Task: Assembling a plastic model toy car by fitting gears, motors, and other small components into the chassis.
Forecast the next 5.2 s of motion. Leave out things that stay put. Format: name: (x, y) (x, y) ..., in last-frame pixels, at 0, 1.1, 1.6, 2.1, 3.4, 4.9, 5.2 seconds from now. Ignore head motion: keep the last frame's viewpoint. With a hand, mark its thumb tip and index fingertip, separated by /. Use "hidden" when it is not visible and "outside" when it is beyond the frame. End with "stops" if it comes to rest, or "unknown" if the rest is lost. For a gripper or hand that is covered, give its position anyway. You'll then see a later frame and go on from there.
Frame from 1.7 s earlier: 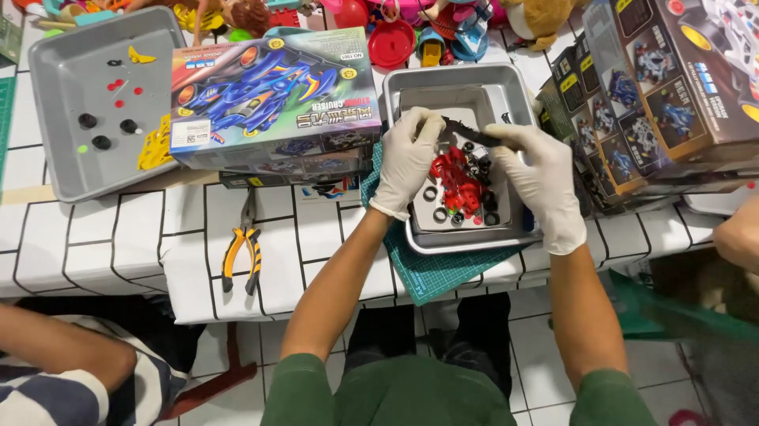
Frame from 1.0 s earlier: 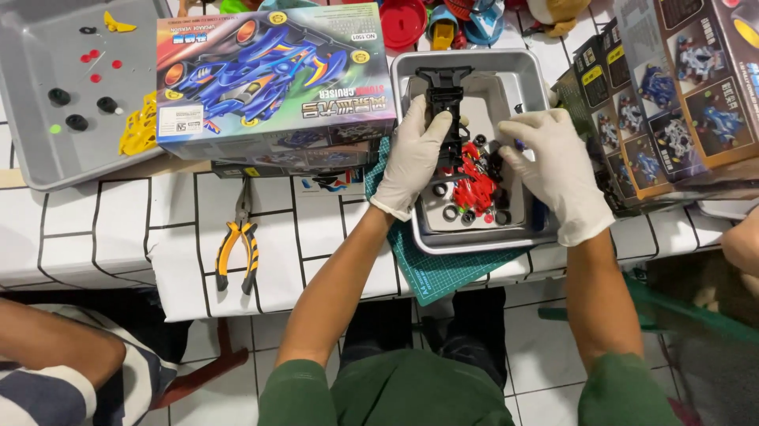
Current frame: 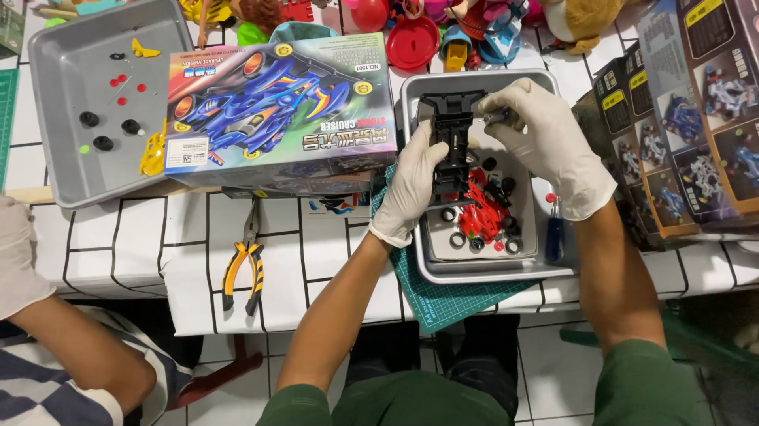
black plastic car chassis: (452, 142) (466, 120) (459, 120) (459, 121) (445, 115) stops
red plastic car body shell: (482, 211) (482, 211) (482, 211) (482, 211) (476, 151) (467, 148) (467, 148)
small silver electric motor: (496, 117) (487, 135) (484, 141) (483, 136) hidden hidden (488, 137)
left hand: (437, 147)/(429, 118) (462, 115)/(465, 82) (453, 117)/(484, 116) (458, 115)/(452, 82) (441, 114)/(465, 106) stops
right hand: (491, 126)/(483, 109) (490, 141)/(476, 135) (486, 154)/(483, 148) (491, 149)/(483, 133) (487, 139)/(485, 124) (502, 145)/(494, 142) (489, 187)/(493, 184)

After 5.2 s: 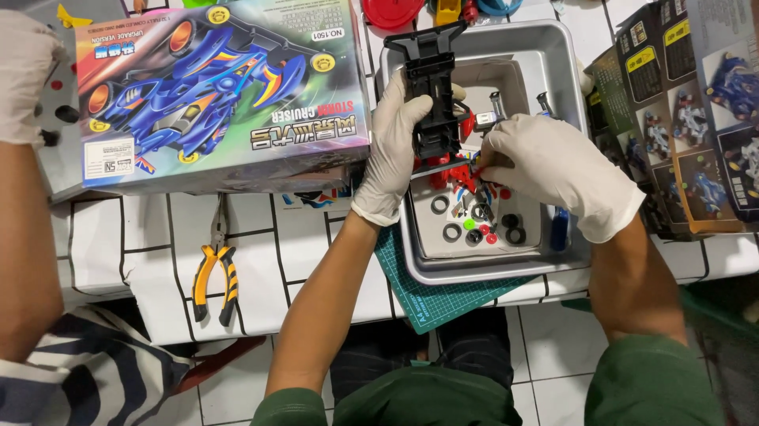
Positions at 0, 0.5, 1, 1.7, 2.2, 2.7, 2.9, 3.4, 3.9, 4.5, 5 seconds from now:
black plastic car chassis: (432, 95) (432, 96) (441, 100) (464, 116) (466, 117) (466, 118) (462, 116) (465, 118) (440, 98) (461, 85) (510, 136)
left hand: (429, 97)/(456, 87) (428, 97)/(446, 82) (445, 108)/(459, 82) (461, 124)/(472, 125) (462, 125)/(452, 144) (462, 126)/(458, 140) (458, 122)/(466, 133) (462, 128)/(474, 113) (443, 99)/(455, 71) (451, 105)/(444, 89) (476, 124)/(501, 98)
right hand: (486, 175)/(491, 171) (498, 165)/(490, 164) (510, 119)/(507, 119) (498, 105)/(508, 89) (504, 89)/(518, 77) (497, 108)/(496, 90) (499, 114)/(496, 83) (491, 110)/(493, 95) (528, 98)/(535, 85) (586, 41)/(538, 61) (548, 69)/(556, 77)

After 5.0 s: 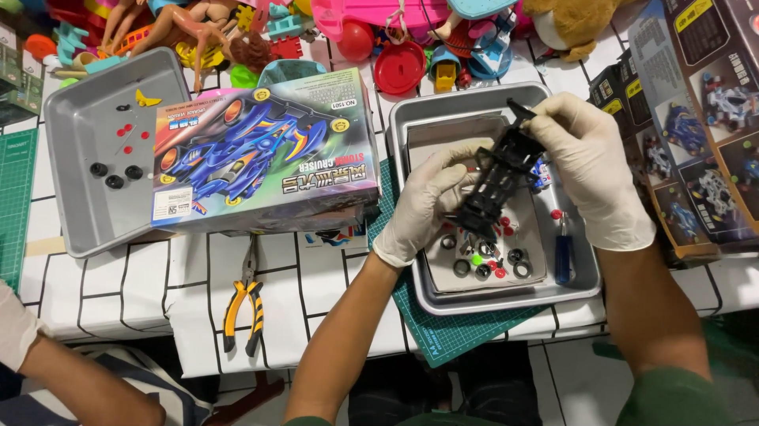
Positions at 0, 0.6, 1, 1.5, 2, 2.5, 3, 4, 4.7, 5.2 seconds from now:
black plastic car chassis: (498, 175) (477, 163) (485, 170) (476, 173) (475, 175) (471, 173) (439, 150) (431, 148) (428, 141) (435, 147)
left hand: (467, 167)/(488, 145) (468, 166)/(463, 128) (472, 178)/(470, 135) (475, 177)/(470, 154) (473, 169)/(465, 158) (473, 164)/(464, 145) (439, 149)/(422, 124) (427, 148)/(408, 122) (425, 145)/(408, 119) (429, 147)/(414, 123)
right hand: (525, 120)/(532, 126) (501, 133)/(497, 124) (495, 140)/(487, 136) (486, 150)/(478, 148) (497, 145)/(477, 146) (503, 148)/(473, 145) (496, 158)/(494, 147) (485, 218)/(484, 227) (484, 220)/(482, 222) (488, 183)/(478, 170)

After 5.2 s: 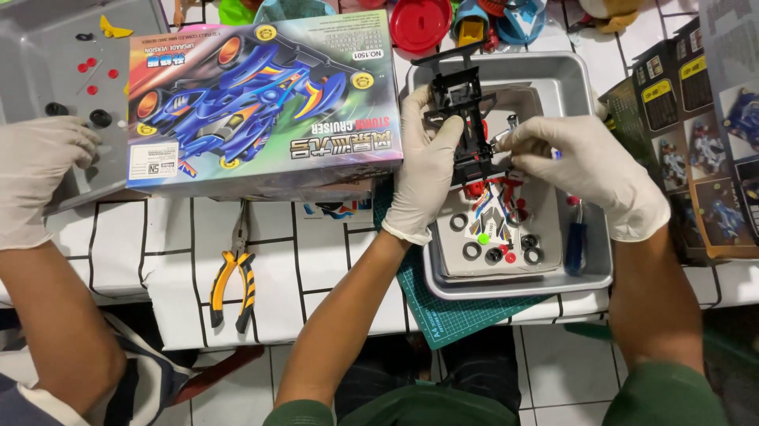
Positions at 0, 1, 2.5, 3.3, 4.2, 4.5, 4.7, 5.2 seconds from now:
black plastic car chassis: (463, 118) (484, 147) (481, 136) (480, 132) (485, 133) (473, 123) (460, 111) (463, 115)
small silver electric motor: (502, 140) (502, 140) (502, 140) (502, 140) (502, 140) (502, 140) (513, 120) (534, 128)
left hand: (457, 119)/(442, 88) (480, 139)/(478, 110) (474, 132)/(465, 104) (475, 133)/(462, 100) (481, 134)/(470, 97) (467, 125)/(454, 93) (452, 118)/(426, 80) (451, 119)/(427, 78)
right hand: (515, 164)/(505, 149) (507, 115)/(493, 112) (503, 113)/(482, 103) (497, 114)/(488, 96) (500, 116)/(503, 92) (542, 73)/(558, 64) (514, 134)/(502, 103) (523, 138)/(517, 121)

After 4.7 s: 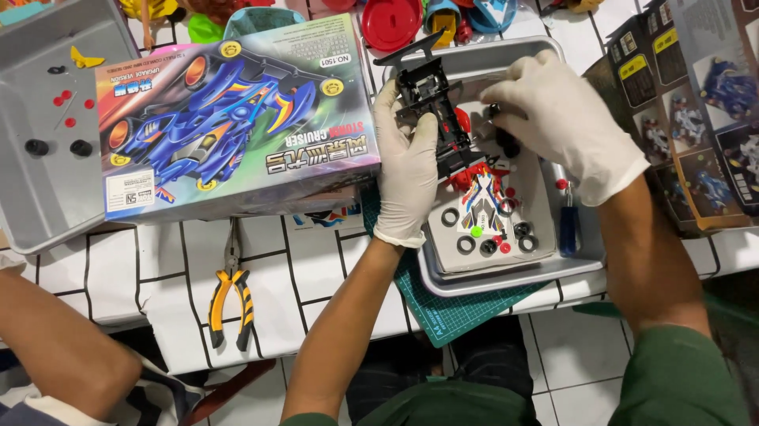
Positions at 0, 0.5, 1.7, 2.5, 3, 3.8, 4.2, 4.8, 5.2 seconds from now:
black plastic car chassis: (434, 109) (438, 112) (466, 151) (480, 181) (480, 181) (480, 181) (480, 181) (467, 169) (472, 171)
small silver electric motor: (492, 111) (513, 117) (516, 104) (502, 127) (500, 127) (491, 141) (505, 124) (490, 124) (499, 117)
left hand: (429, 116)/(400, 80) (429, 117)/(400, 77) (477, 156)/(449, 140) (479, 130)/(484, 125) (479, 122)/(476, 119) (473, 134)/(475, 134) (474, 128)/(478, 117) (434, 155)/(439, 131) (447, 141)/(450, 116)
right hand: (495, 125)/(480, 94) (504, 128)/(496, 112) (497, 112)/(490, 99) (485, 135)/(477, 111) (490, 130)/(487, 106) (482, 142)/(483, 116) (493, 132)/(494, 103) (485, 134)/(483, 114) (492, 128)/(493, 115)

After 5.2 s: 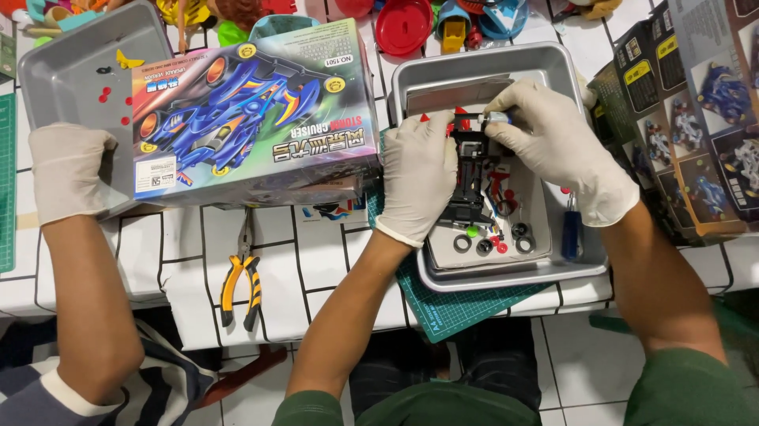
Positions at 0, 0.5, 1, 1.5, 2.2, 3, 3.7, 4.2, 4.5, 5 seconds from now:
black plastic car chassis: (467, 168) (472, 159) (470, 165) (471, 167) (466, 160) (466, 161) (467, 160) (468, 159) (471, 160) (474, 152)
small silver electric motor: (498, 118) (504, 105) (482, 131) (479, 129) (477, 118) (472, 123) (470, 123) (473, 123) (476, 125) (479, 121)
left hand: (447, 140)/(451, 117) (456, 129)/(459, 109) (455, 129)/(457, 108) (449, 125)/(457, 108) (453, 123)/(450, 103) (459, 124)/(460, 119) (459, 125)/(458, 118) (460, 124)/(462, 123) (460, 128)/(462, 129) (460, 126)/(435, 70)
right hand: (491, 128)/(492, 116) (500, 115)/(497, 98) (471, 141)/(480, 119) (468, 139)/(479, 125) (482, 125)/(477, 112) (479, 129)/(483, 117) (482, 130)/(480, 113) (476, 129)/(479, 110) (475, 134)/(480, 114) (487, 117)/(489, 108)

